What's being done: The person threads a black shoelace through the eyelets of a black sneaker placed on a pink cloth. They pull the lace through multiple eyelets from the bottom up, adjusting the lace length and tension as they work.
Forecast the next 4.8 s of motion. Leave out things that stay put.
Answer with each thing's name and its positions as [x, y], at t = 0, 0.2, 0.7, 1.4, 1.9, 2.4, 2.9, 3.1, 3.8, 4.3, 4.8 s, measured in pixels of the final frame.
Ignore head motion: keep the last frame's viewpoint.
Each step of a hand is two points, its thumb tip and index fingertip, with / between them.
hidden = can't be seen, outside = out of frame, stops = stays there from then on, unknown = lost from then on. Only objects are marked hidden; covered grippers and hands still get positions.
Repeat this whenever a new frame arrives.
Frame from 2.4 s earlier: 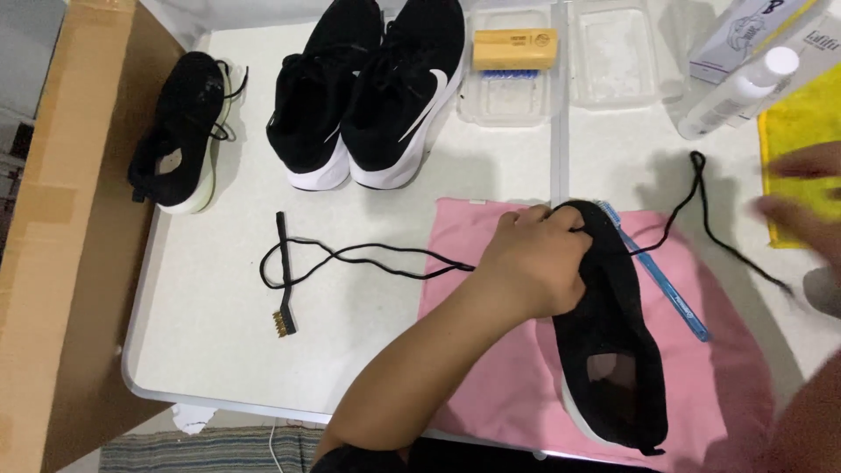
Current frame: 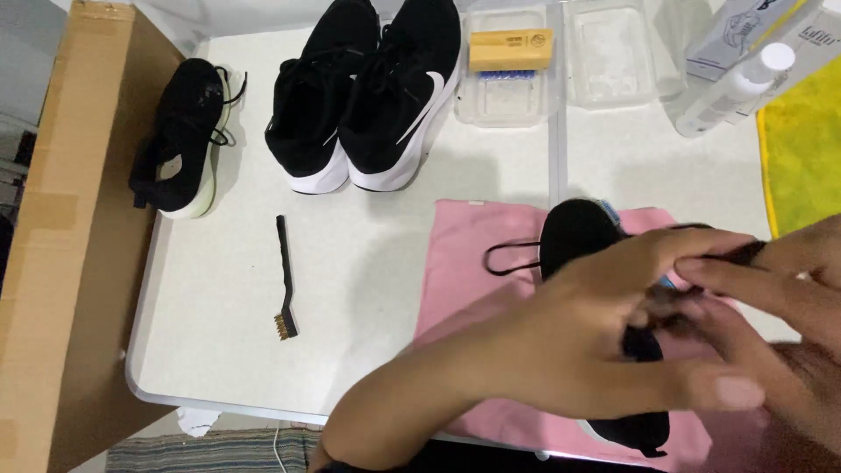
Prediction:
black shoelace: [670, 300] [673, 279] [474, 226] [390, 231] [380, 243] [374, 255] [370, 261] [358, 241] [370, 257] [536, 235] [438, 233]
left hand: [731, 393]/[737, 235] [663, 298]/[721, 259] [307, 218]/[325, 202] [183, 251]/[197, 239] [163, 261]/[165, 250] [141, 297]/[147, 286] [62, 260]/[61, 234] outside [24, 233]/[14, 205] [522, 151]/[536, 133] [247, 187]/[263, 141]
right hand: [697, 301]/[691, 260] [712, 293]/[761, 227] [652, 248]/[624, 226] [591, 235]/[585, 234] [584, 255]/[580, 244] [587, 264]/[578, 244] [588, 273]/[575, 251] [593, 266]/[580, 243] [601, 262]/[590, 240] [582, 269]/[586, 270] [586, 259]/[583, 207]

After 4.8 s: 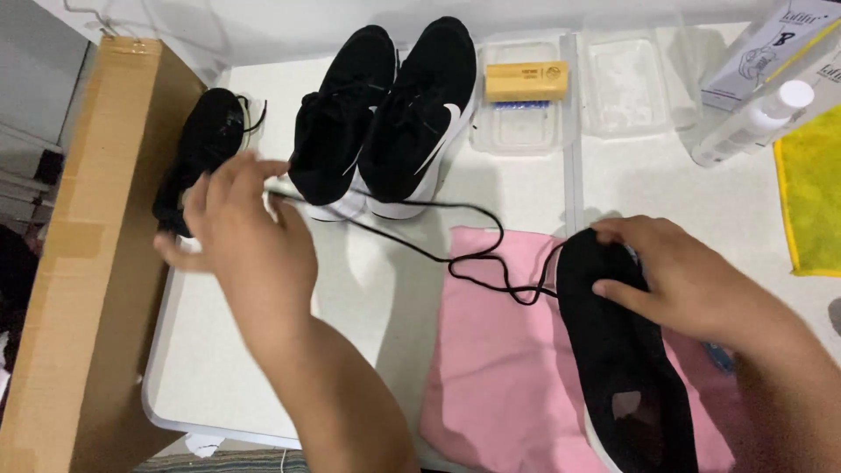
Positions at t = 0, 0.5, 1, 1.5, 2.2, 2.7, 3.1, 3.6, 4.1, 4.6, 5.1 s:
black shoelace: [453, 260] [444, 255] [436, 266] [492, 209] [417, 234] [655, 205] [623, 177] [606, 160] [620, 227] [620, 220] [619, 213]
black knit sneaker: [619, 355] [620, 354] [630, 364] [639, 364] [622, 359] [629, 365] [629, 365] [629, 365] [629, 365] [629, 365] [624, 359]
left hand: [272, 220]/[289, 176] [566, 299]/[547, 279] [566, 280]/[572, 280] [608, 309]/[627, 304] [526, 247]/[550, 211] [587, 226]/[572, 242] [345, 226]/[355, 238] [344, 247]/[368, 207] [621, 328]/[647, 273] [631, 317]/[665, 264] [558, 308]/[591, 312]
right hand: [602, 288]/[597, 236] [637, 246]/[632, 227] [607, 281]/[589, 233] [609, 287]/[591, 258] [625, 263]/[621, 228] [751, 219]/[759, 189] outside [730, 190]/[809, 129] [653, 313]/[645, 304] [651, 321]/[639, 302] [627, 306]/[623, 303]

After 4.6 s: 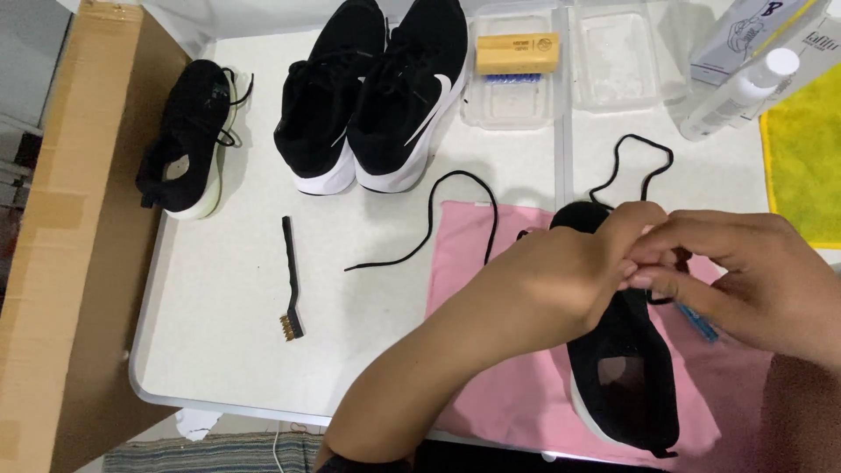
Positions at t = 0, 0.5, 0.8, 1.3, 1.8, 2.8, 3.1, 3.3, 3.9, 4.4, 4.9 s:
black shoelace: [611, 184] [610, 185] [609, 186] [608, 184] [610, 180] [608, 182] [606, 182] [606, 182] [600, 186] [452, 287] [452, 319]
left hand: [620, 277]/[654, 225] [549, 279]/[581, 283] [550, 268]/[579, 278] [555, 268]/[583, 281] [555, 271]/[577, 274] [555, 264]/[563, 268] [557, 262]/[564, 268] [567, 274]/[570, 269] [560, 267]/[559, 264] [258, 315]/[241, 302] [3, 367]/[6, 349]
right hand: [639, 285]/[628, 267] [617, 277]/[612, 275] [600, 277]/[602, 281] [605, 284]/[596, 281] [589, 276]/[586, 279] [595, 283]/[600, 293] [584, 275]/[577, 282] [581, 277]/[591, 282] [593, 281]/[597, 288] [605, 285]/[593, 261] [620, 254]/[612, 246]

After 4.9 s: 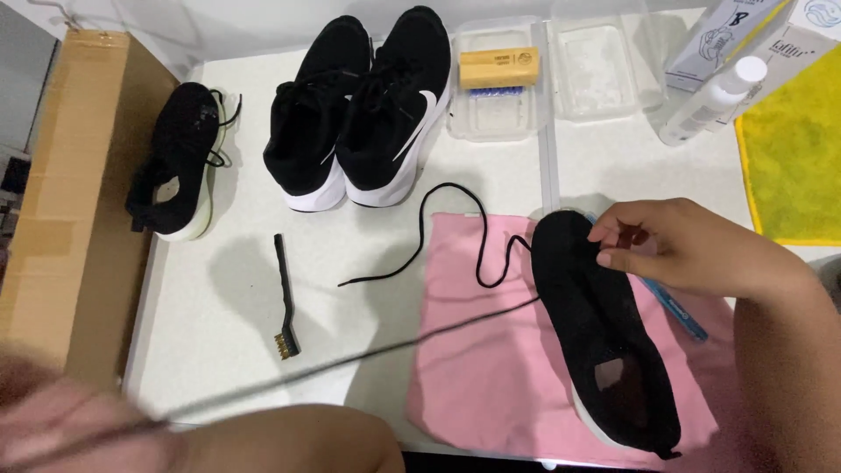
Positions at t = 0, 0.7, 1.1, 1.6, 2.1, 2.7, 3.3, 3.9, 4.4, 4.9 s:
black shoelace: [440, 332] [431, 294] [517, 293] [484, 301] [487, 302] [475, 284] [491, 310] [478, 292] [467, 283] [547, 266]
left hand: outside [533, 296]/[539, 293] [472, 316]/[464, 307] [346, 335]/[339, 349] [497, 245]/[508, 242] [509, 218]/[513, 200] [529, 309]/[530, 309] [458, 225]/[461, 200] [458, 200]/[470, 186] [562, 277]/[599, 272]
right hand: [603, 260]/[595, 252] [598, 324]/[635, 305] [615, 319]/[635, 314] [608, 321]/[627, 312] [606, 292]/[613, 271] [604, 279]/[603, 256] [555, 271]/[549, 266] [558, 271]/[552, 258] [564, 267]/[559, 253] [618, 253]/[582, 178]

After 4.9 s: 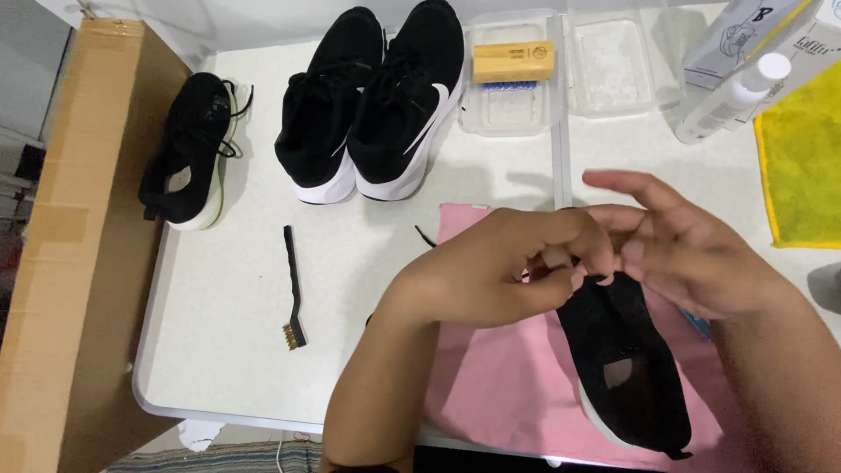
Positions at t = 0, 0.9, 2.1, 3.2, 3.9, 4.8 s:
black shoelace: [552, 267] [544, 202] [455, 251] [470, 283] stops
left hand: [567, 279]/[605, 275] [492, 209]/[526, 178] [610, 252]/[616, 211] [594, 277]/[599, 264] [591, 281]/[606, 263] [589, 274]/[607, 256]

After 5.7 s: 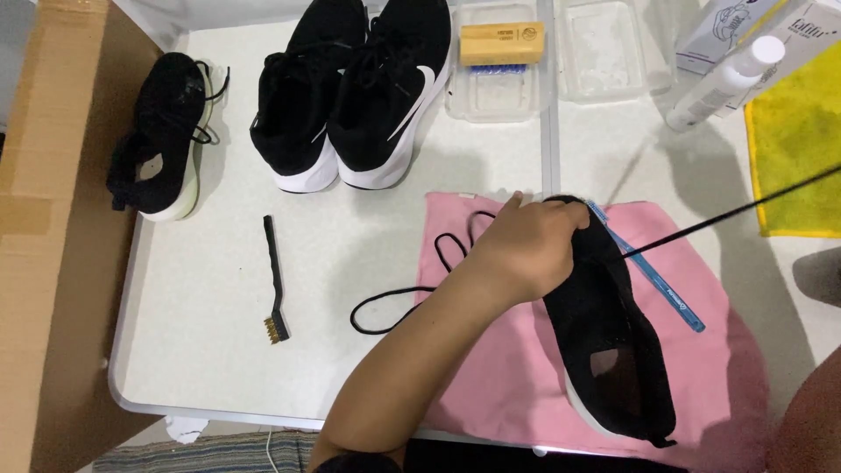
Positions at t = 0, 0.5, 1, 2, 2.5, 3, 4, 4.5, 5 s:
black shoelace: hidden hidden [666, 276] hidden hidden [455, 289] [639, 243] [628, 259] [613, 237]
left hand: [560, 240]/[582, 222] [554, 234]/[580, 219] [549, 236]/[576, 222] [539, 232]/[565, 225] [540, 230]/[563, 226] [686, 341]/[741, 263] [626, 263]/[608, 259] [616, 231]/[609, 236] [543, 283]/[583, 280]

